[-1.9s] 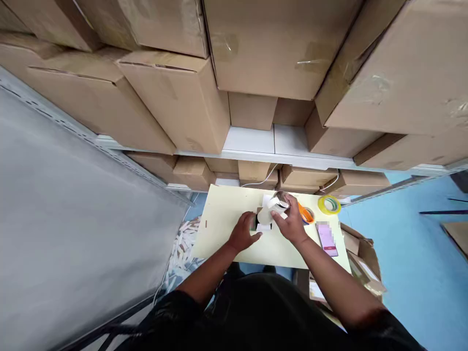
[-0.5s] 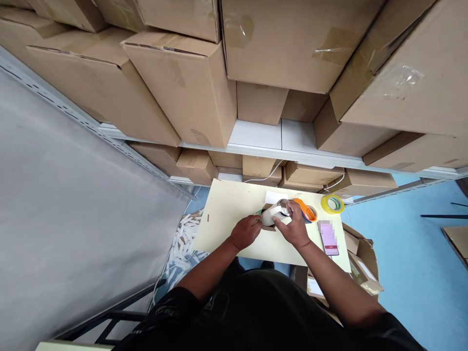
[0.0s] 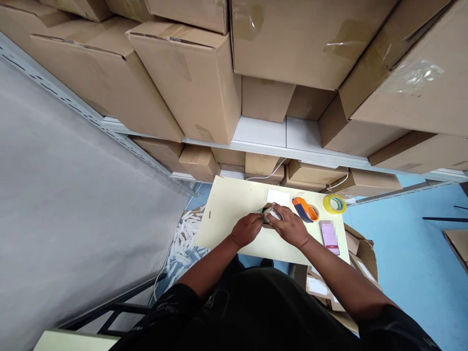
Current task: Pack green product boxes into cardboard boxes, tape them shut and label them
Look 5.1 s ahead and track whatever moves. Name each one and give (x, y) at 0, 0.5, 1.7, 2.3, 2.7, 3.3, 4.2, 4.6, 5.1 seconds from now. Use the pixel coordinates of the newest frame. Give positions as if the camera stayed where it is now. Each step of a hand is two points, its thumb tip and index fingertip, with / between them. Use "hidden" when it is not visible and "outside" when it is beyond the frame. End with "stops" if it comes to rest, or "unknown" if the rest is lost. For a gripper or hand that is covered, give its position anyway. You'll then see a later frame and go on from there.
green product box: (268, 220) (269, 220) (260, 217) (258, 215) (230, 192) (226, 181) stops
left hand: (260, 224)/(265, 223) (262, 228)/(263, 226) (254, 228)/(256, 216) (252, 225)/(249, 212) unknown
right hand: (273, 222)/(264, 215) (271, 230)/(271, 213) (269, 221)/(267, 215) (257, 227)/(258, 216) (231, 205)/(234, 190) (228, 199)/(234, 185) (248, 264)/(242, 255) outside outside

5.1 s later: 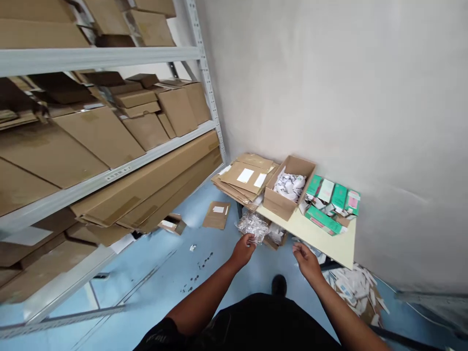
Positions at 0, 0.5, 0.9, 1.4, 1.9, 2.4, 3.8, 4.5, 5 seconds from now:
brown cardboard box with white label: (247, 176) (247, 176) (245, 175) (246, 175) (245, 167) (253, 136) outside outside outside
left hand: (255, 244)/(256, 237) (228, 191)/(226, 188) (227, 175)/(225, 173) (232, 170)/(230, 170) (232, 159)/(232, 158) (241, 141)/(240, 139) outside outside outside
right hand: (294, 249)/(293, 244) (254, 183)/(252, 181) (247, 172)/(247, 171) (243, 175)/(245, 175) (254, 184)/(255, 185) (282, 190)/(283, 189) outside unknown

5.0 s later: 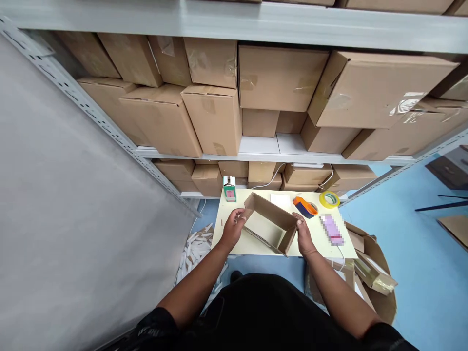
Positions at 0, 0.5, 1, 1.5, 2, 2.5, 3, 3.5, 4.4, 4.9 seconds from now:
brown cardboard box with white label: (268, 224) (270, 229) (271, 232) (268, 233) (265, 237) (273, 234) (273, 235) (269, 237) (270, 241) (276, 243)
orange and blue tape dispenser: (305, 207) (305, 207) (305, 207) (305, 207) (305, 207) (305, 207) (304, 204) (281, 230) (269, 236) (267, 236)
left hand: (244, 216)/(244, 212) (252, 245)/(247, 217) (252, 234)/(251, 223) (251, 231)/(248, 209) (248, 232)/(247, 226) (252, 234)/(256, 228) (256, 237)/(263, 234) (257, 239)/(264, 238) (247, 232)/(248, 238) (249, 237)/(250, 243)
right hand: (296, 221)/(292, 215) (288, 218)/(286, 214) (295, 213)/(287, 215) (296, 221)/(292, 214) (286, 232)/(285, 217) (301, 218)/(302, 211) (307, 210)/(307, 210) (284, 228)/(288, 235) (271, 236)/(278, 240) (268, 235)/(275, 239)

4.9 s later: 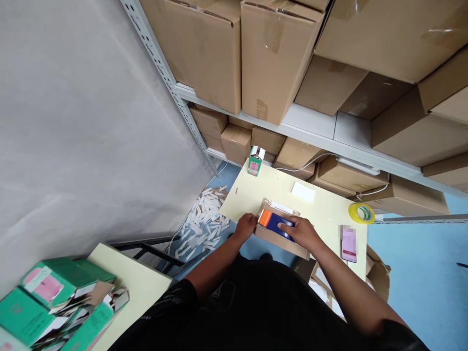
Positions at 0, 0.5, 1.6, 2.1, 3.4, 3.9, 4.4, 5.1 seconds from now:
brown cardboard box with white label: (282, 232) (284, 231) (286, 228) (286, 227) (288, 230) (291, 209) (282, 215) (286, 209)
orange and blue tape dispenser: (276, 223) (276, 225) (353, 262) (324, 247) (324, 238) stops
left hand: (256, 215)/(255, 220) (268, 236)/(270, 211) (266, 230)/(269, 207) (267, 229)/(270, 207) (269, 217)/(269, 209) (266, 227)/(265, 205) (269, 204)/(263, 207) (260, 219)/(262, 205)
right hand: (279, 224)/(284, 229) (278, 226)/(283, 230) (352, 260)/(359, 268) (321, 242)/(331, 248) (308, 234)/(307, 232) (301, 243)/(310, 227) (303, 219)/(299, 218) (302, 239)/(304, 226)

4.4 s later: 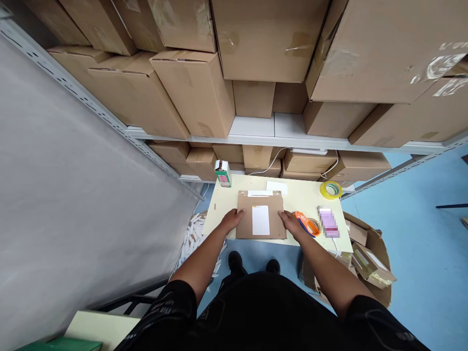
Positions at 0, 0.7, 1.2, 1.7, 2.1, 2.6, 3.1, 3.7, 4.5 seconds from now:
brown cardboard box with white label: (260, 215) (262, 209) (264, 207) (263, 212) (267, 223) (248, 275) outside outside outside
left hand: (244, 209)/(242, 214) (241, 226)/(240, 213) (254, 213)/(254, 211) (233, 216)/(234, 203) (239, 231)/(227, 221) (221, 345)/(196, 335) outside unknown
right hand: (279, 213)/(278, 213) (284, 232)/(284, 219) (278, 205)/(287, 199) (293, 210)/(292, 208) (295, 218)/(292, 219) (268, 253)/(266, 244) outside outside outside

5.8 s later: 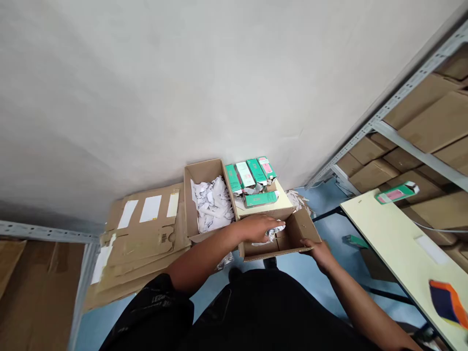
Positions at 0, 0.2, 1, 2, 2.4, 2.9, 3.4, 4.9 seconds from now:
green product box: (396, 193) (396, 193) (396, 193) (395, 185) (382, 188) (416, 183) (409, 221) (397, 224)
brown cardboard box with white label: (278, 236) (289, 239) (394, 244) (408, 225) (412, 221) (445, 212) stops
bunch of crumpled white paper: (273, 232) (289, 239) (392, 244) (405, 223) (416, 222) (453, 215) (453, 215) hidden
left hand: (270, 241)/(285, 228) (285, 237)/(295, 223) (377, 218)/(374, 217) (424, 184)/(413, 173) (408, 186)/(406, 180) (443, 168)/(434, 163) (436, 198)/(427, 194) (422, 203)/(414, 202)
right hand: (300, 240)/(302, 238) (316, 247)/(316, 244) (426, 266)/(420, 263) (432, 243)/(429, 248) (454, 246)/(438, 247) outside (462, 228)/(462, 236) (458, 227)/(463, 240)

